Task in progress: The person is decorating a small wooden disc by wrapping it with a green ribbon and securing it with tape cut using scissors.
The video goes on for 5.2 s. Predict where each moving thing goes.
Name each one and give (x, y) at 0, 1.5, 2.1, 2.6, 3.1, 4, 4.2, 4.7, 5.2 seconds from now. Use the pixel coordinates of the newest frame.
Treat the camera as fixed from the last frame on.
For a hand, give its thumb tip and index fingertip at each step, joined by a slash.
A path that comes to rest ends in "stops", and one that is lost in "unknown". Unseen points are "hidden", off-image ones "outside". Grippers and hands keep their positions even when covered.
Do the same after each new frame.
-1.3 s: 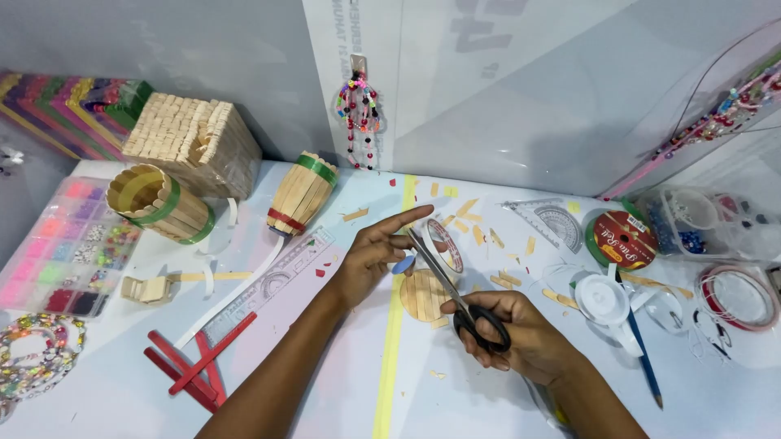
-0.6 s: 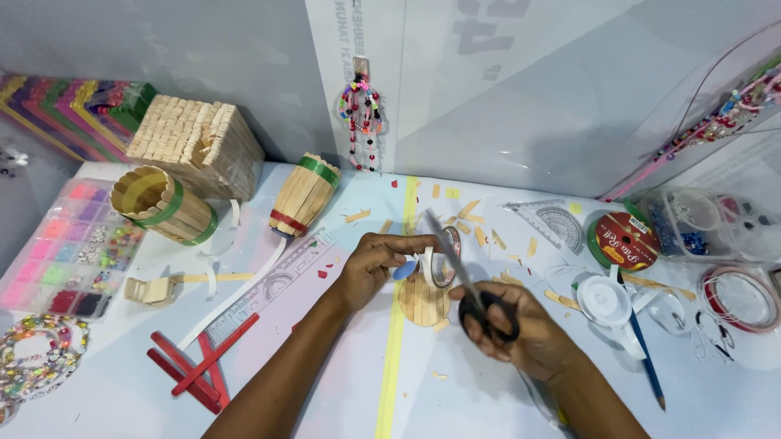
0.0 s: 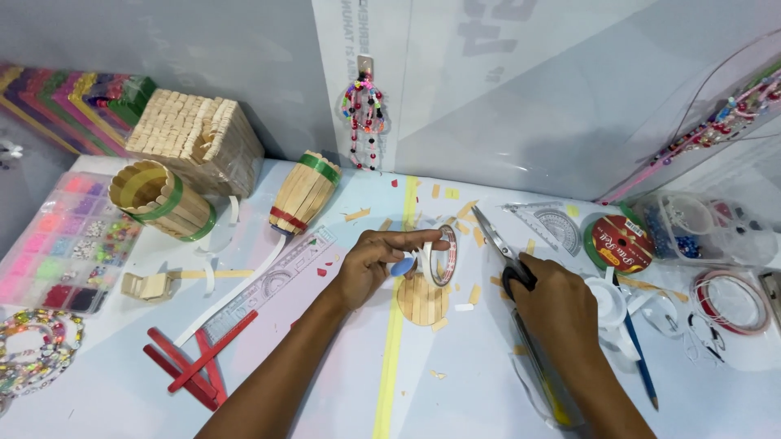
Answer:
roll of double-sided tape: (443, 255) (468, 230) (478, 226) stops
small blue cap: (403, 266) (392, 248) (422, 233) (427, 236) (437, 255) (437, 259) (434, 256) (431, 241) (424, 234)
yellow utility knife: (544, 378) (544, 378) (544, 378) (544, 378) (544, 378) (544, 378) (544, 378) (544, 378) (531, 328)
left hand: (396, 260)/(438, 231) (386, 242)/(421, 203) (424, 243)/(419, 190) (433, 252)/(417, 184) (440, 262)/(426, 192) (436, 261)/(431, 205) (434, 257)/(427, 199) (428, 245)/(412, 191) (417, 232)/(403, 188)
right hand: (514, 277)/(523, 255) (451, 260)/(458, 263) (461, 248)/(470, 250) (462, 247)/(461, 233) (446, 262)/(451, 238) (446, 263)/(447, 239) (445, 260)/(445, 237) (475, 249)/(473, 226) (528, 328)/(539, 327)

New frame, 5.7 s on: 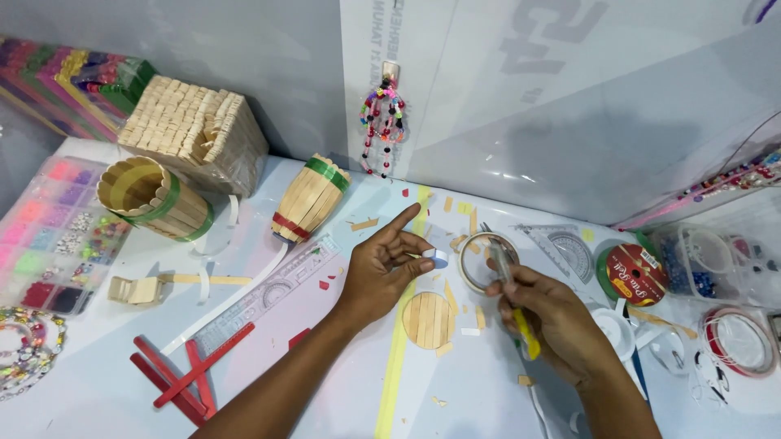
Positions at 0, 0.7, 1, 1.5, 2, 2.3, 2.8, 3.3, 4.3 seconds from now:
yellow utility knife: (516, 305) (489, 274) (493, 249) (480, 278) (473, 269) (471, 269) (471, 268) hidden hidden
right hand: (506, 288)/(491, 277) (481, 299)/(473, 257) (500, 277)/(496, 261) (474, 290)/(468, 254) (485, 282)/(463, 257) (484, 281)/(462, 256) (479, 280)/(463, 256) (486, 291)/(452, 262) (478, 295)/(452, 260)

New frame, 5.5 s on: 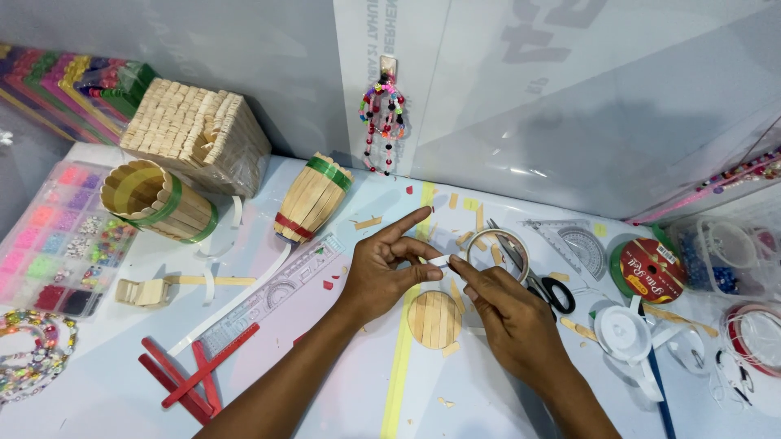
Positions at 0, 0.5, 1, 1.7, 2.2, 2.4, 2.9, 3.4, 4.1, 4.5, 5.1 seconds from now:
small blue cap: (441, 261) (443, 260) (438, 257) (456, 278) (460, 276) (460, 276) (457, 274) (456, 282) (446, 275) stops
yellow utility knife: hidden (481, 282) (504, 299) (513, 287) (513, 287) (513, 286) (513, 287) (516, 284) (512, 293) (499, 299) (517, 290)
white tape backing strip: hidden (459, 253) (464, 260) (472, 271) (473, 269) (471, 270) (469, 270) (467, 281) (459, 273) (462, 274) (466, 275)
left hand: (442, 272)/(427, 209) (440, 273)/(427, 210) (436, 269)/(420, 208) (451, 295)/(450, 240) (450, 286)/(451, 238) (451, 282)/(453, 245) (447, 281)/(449, 254) (462, 308)/(462, 260) (453, 284)/(456, 250) (452, 283)/(458, 246) (456, 287)/(456, 237)
right hand: (476, 294)/(456, 258) (479, 286)/(465, 252) (488, 276)/(473, 258) (475, 271)/(472, 277) (475, 272)/(474, 279) (474, 275)/(471, 278) (474, 273)/(473, 278) (480, 270)/(477, 277) (471, 277)/(471, 283) (452, 291)/(466, 280) (477, 277)/(476, 280)

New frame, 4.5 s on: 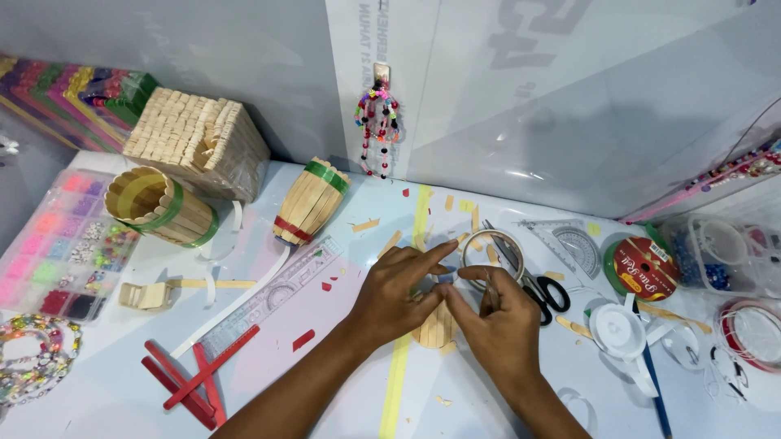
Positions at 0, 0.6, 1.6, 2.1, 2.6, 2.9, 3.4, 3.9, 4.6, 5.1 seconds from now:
small blue cap: (442, 278) (444, 276) (439, 274) (432, 266) (410, 244) (398, 237) (397, 233) (429, 263) (429, 265) (422, 267)
yellow utility knife: (493, 296) (510, 287) (517, 288) (523, 289) (514, 292) (503, 297) (524, 315) (538, 312) (518, 365) (518, 365)
white tape backing strip: (456, 272) (461, 274) (464, 273) (465, 269) (447, 266) (433, 270) (467, 313) hidden hidden hidden
left hand: (447, 282)/(452, 245) (451, 285)/(449, 236) (449, 286)/(444, 232) (441, 277)/(432, 221) (416, 250)/(394, 196) (401, 243)/(389, 194) (404, 239)/(375, 185) (432, 273)/(423, 215) (417, 274)/(443, 239) (403, 271)/(437, 242)
right hand: (447, 289)/(460, 278) (472, 276)/(470, 278) (481, 271)/(479, 281) (490, 268)/(490, 278) (479, 279)/(478, 287) (467, 289)/(461, 301) (486, 320)/(482, 327) (516, 333)/(524, 324) (609, 276)/(611, 261) (625, 299)/(644, 231)

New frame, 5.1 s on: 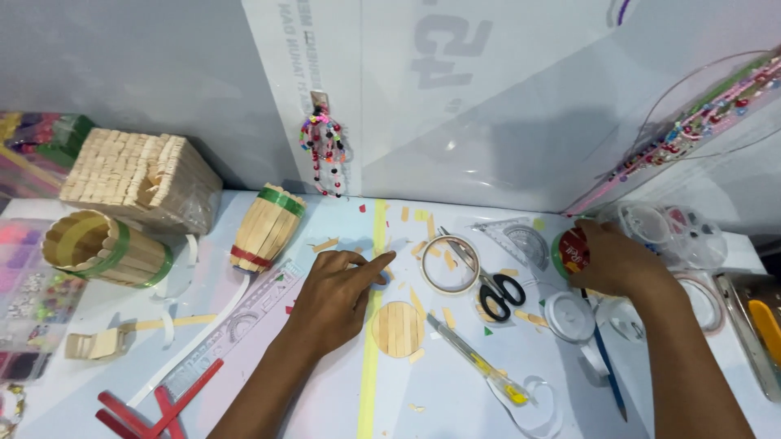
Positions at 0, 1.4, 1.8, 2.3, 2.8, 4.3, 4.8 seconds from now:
green ribbon spool with red label: (574, 250) (588, 222) (591, 219) (414, 258) (345, 257) (329, 319) (308, 347)
left hand: (362, 285)/(390, 253) (350, 287)/(386, 254) (362, 283)/(396, 256) (422, 323)/(387, 231) (330, 258)/(326, 213) (325, 324)/(332, 280) (310, 363)/(300, 304)
right hand: (570, 287)/(580, 223) (561, 236)/(603, 186) (603, 224)/(588, 181) (393, 272)/(419, 221) (420, 285)/(406, 270) (463, 262)/(460, 269) (443, 296)/(433, 288)

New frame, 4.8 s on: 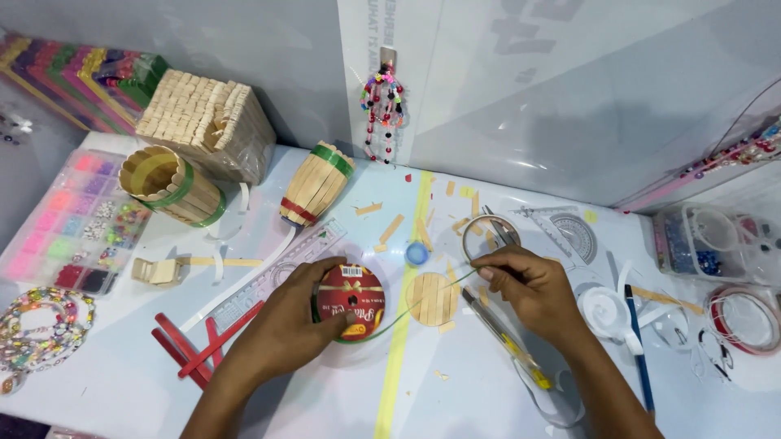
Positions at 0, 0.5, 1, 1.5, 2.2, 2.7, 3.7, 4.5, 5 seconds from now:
left hand: (348, 317)/(342, 261) (358, 298)/(362, 258) (396, 290)/(405, 288) (386, 288)/(394, 277) (373, 280)/(394, 269) (379, 265)/(395, 261) (367, 245)/(382, 241) (378, 252)/(386, 255) (360, 256)/(364, 253)
right hand: (484, 273)/(475, 264) (477, 272)/(463, 262) (456, 266)/(449, 264) (465, 265)/(455, 263) (467, 249)/(447, 253) (444, 237)/(424, 241) (454, 243)/(441, 240) (425, 237)/(410, 242) (427, 233)/(411, 235)

